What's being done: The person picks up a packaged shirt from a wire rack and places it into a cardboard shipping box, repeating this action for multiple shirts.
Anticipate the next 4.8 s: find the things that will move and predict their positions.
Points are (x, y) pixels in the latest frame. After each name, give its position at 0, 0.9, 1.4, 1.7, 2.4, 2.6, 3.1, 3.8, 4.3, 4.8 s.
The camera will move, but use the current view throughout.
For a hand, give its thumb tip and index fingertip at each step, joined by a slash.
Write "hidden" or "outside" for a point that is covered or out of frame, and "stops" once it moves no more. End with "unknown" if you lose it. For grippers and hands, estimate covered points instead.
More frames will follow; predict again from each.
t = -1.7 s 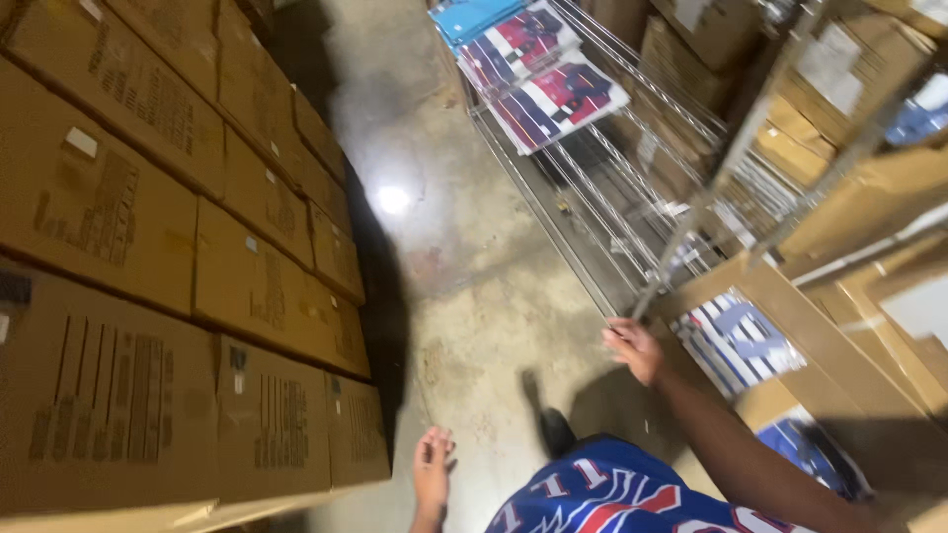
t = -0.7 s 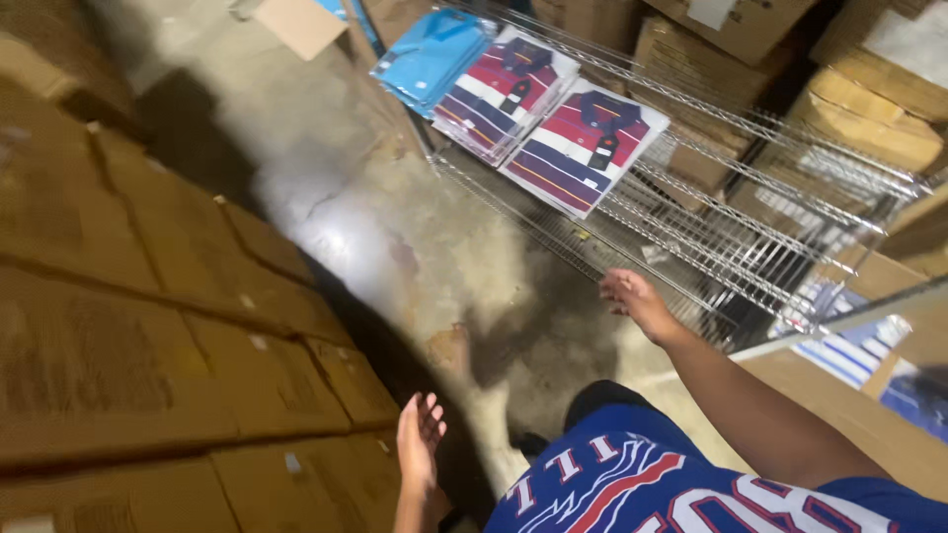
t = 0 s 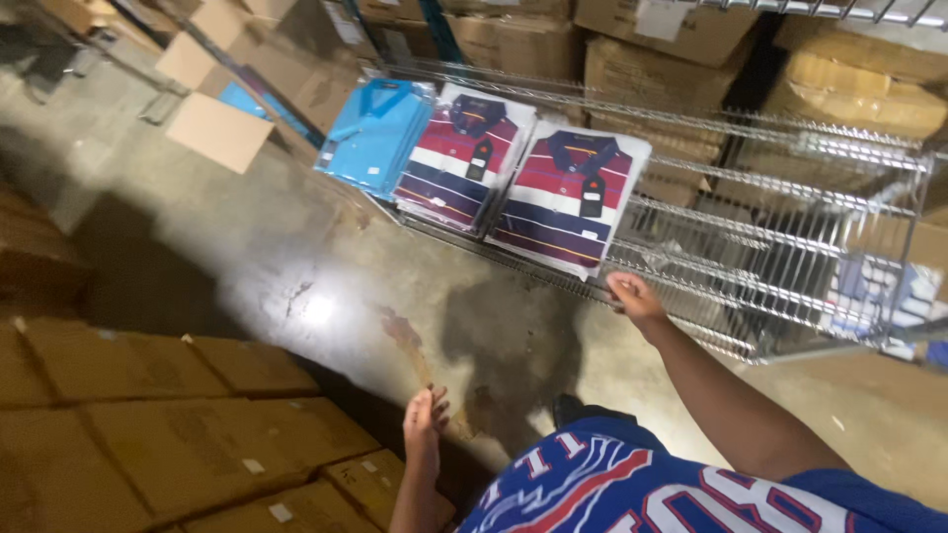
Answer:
bagged maroon, white and navy striped polo shirt: (567, 195) (568, 189) (579, 195) (583, 193) (578, 209) (570, 208) (551, 227) (637, 343) outside outside
left hand: (425, 394)/(432, 385) (497, 212)/(495, 210) (525, 222)/(515, 208) (527, 209)/(520, 192) (533, 196)/(519, 199) (524, 201)/(515, 202) (496, 227)/(498, 216) (569, 320)/(578, 296) (765, 482)/(786, 461) outside
right hand: (608, 280)/(606, 276) (580, 223)/(600, 233) (584, 239)/(602, 230) (587, 220)/(614, 210) (594, 209)/(607, 216) (573, 196)/(579, 200) (545, 243)/(567, 226) (642, 395)/(663, 391) outside outside

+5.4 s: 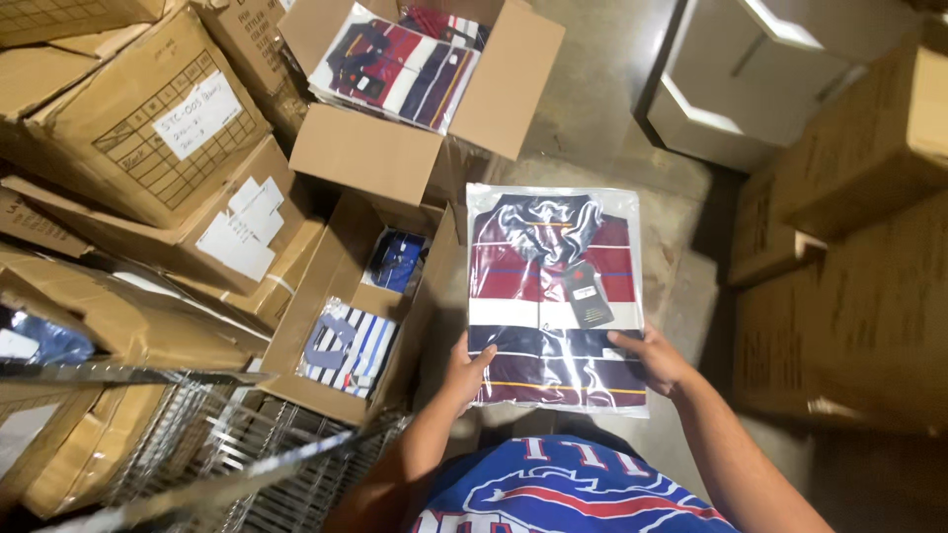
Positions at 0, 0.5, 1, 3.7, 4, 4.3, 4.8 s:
bagged maroon, white and navy striped polo shirt: (557, 299) (533, 179) (474, 130) (401, 100) (401, 100) hidden hidden
left hand: (496, 349)/(489, 334) (512, 234)/(496, 228) (468, 172)/(444, 174) (727, 146)/(746, 155) (661, 414)/(663, 420) (611, 494)/(609, 495) outside
right hand: (599, 333)/(605, 313) (596, 183)/(590, 168) (524, 118)/(515, 102) (461, 91)/(462, 86) (465, 219)/(464, 220) (475, 329)/(472, 328) outside

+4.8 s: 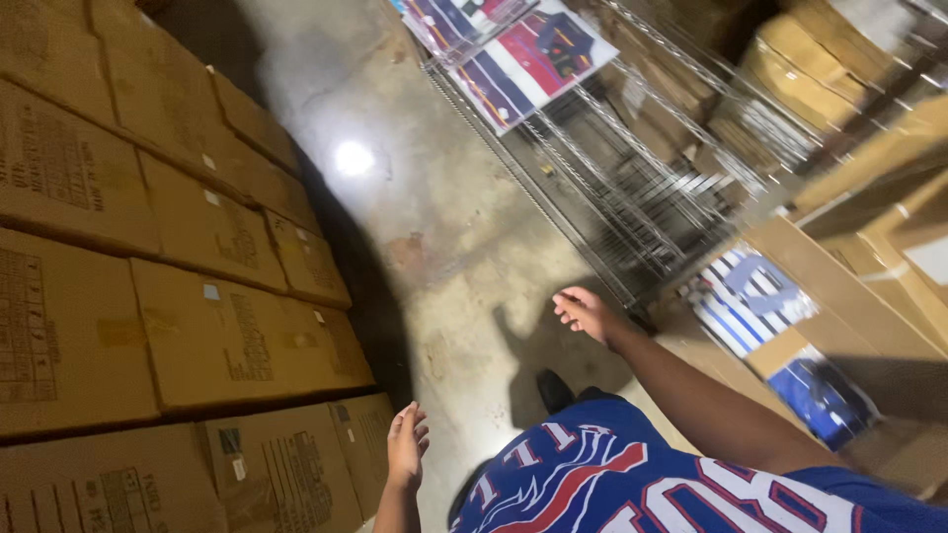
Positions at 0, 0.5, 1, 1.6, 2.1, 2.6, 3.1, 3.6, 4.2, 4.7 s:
bagged maroon, white and navy striped polo shirt: (533, 65) (533, 65) (533, 65) (533, 65) (533, 65) (548, 68) (553, 66) (515, 62) (446, 35) (471, 102)
left hand: (414, 403)/(417, 403) (352, 325)/(357, 327) (346, 197)/(349, 199) (367, 110)/(370, 119) (435, 68)/(441, 74) (510, 82)/(515, 73) (513, 77)/(515, 65) (494, 68)/(492, 70) (432, 47)/(443, 49) (454, 90)/(473, 84)
right hand: (558, 298)/(555, 299) (505, 227)/(508, 233) (473, 173)/(484, 177) (492, 103)/(503, 112) (504, 93)/(517, 104) (537, 108)/(560, 121) (547, 108)/(573, 115) (522, 70)/(528, 76) (443, 50)/(464, 50) (457, 142)/(490, 142)

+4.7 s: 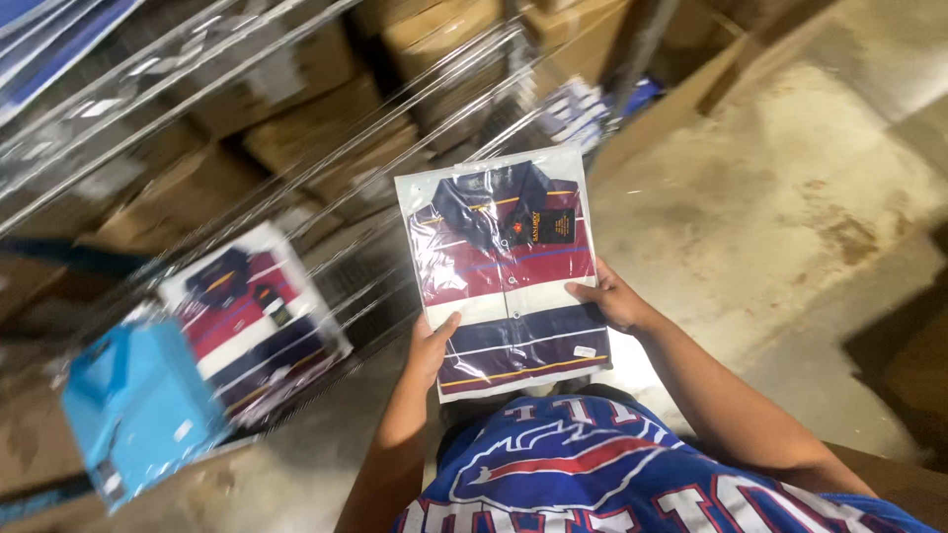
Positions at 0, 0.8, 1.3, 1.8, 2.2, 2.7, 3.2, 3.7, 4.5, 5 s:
bagged maroon, white and navy striped polo shirt: (505, 275) (775, 170) (884, 89) outside outside outside outside outside outside outside
left hand: (458, 314)/(445, 294) (725, 178)/(715, 161) (835, 79)/(830, 66) outside outside outside outside outside outside outside
right hand: (563, 289)/(564, 251) (866, 193)/(883, 173) outside outside outside outside outside outside outside outside

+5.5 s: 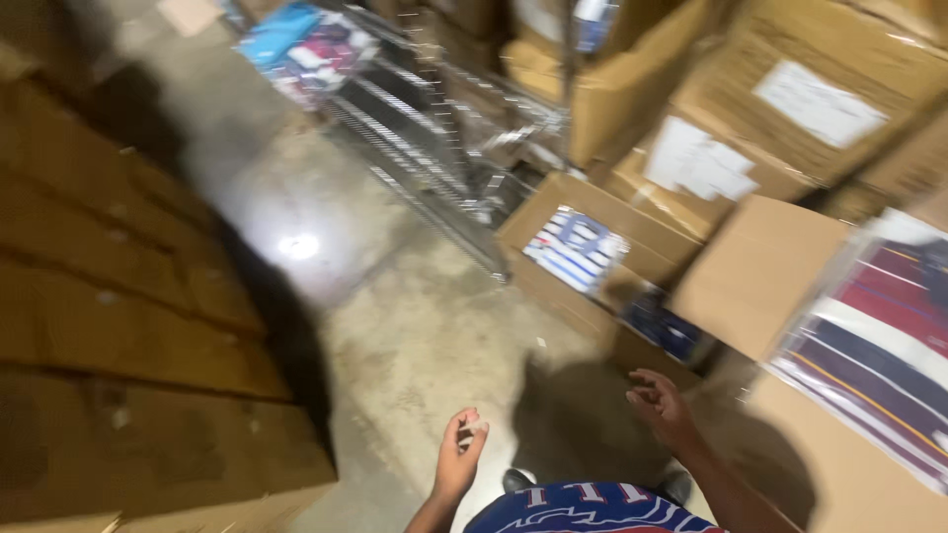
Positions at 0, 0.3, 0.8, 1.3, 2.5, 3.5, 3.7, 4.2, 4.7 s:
left hand: (484, 425)/(477, 412) (365, 442)/(367, 433) (266, 408)/(273, 404) (198, 331)/(203, 330) (136, 139)/(153, 145) (232, 54)/(242, 63) (260, 49)/(270, 56) (310, 61)/(317, 55) (305, 56)/(312, 47)
right hand: (631, 394)/(632, 373) (499, 375)/(500, 364) (366, 323)/(365, 319) (266, 235)/(269, 233) (221, 107)/(228, 109) (255, 69)/(267, 76) (274, 74)/(288, 84) (298, 75)/(320, 85) (307, 80)/(322, 81)

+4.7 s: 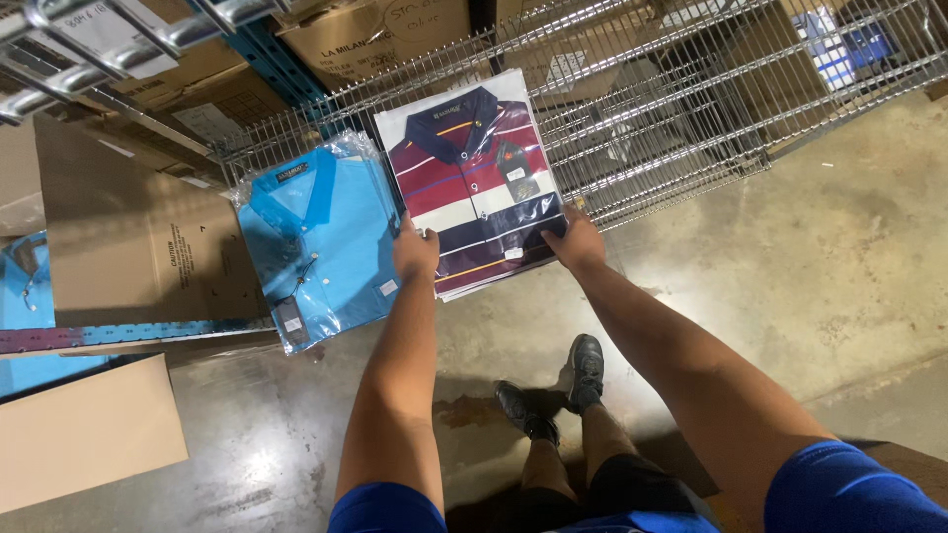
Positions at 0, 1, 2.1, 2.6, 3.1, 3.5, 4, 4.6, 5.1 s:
bagged maroon, white and navy striped polo shirt: (472, 184) (479, 184) (662, 302) outside outside outside outside outside outside
left hand: (430, 230)/(406, 212) (430, 210)/(410, 214) (578, 288)/(561, 265) (940, 264)/(911, 240) outside outside outside outside outside
right hand: (543, 233)/(560, 207) (530, 223)/(532, 205) (750, 384)/(748, 345) outside outside outside outside outside outside

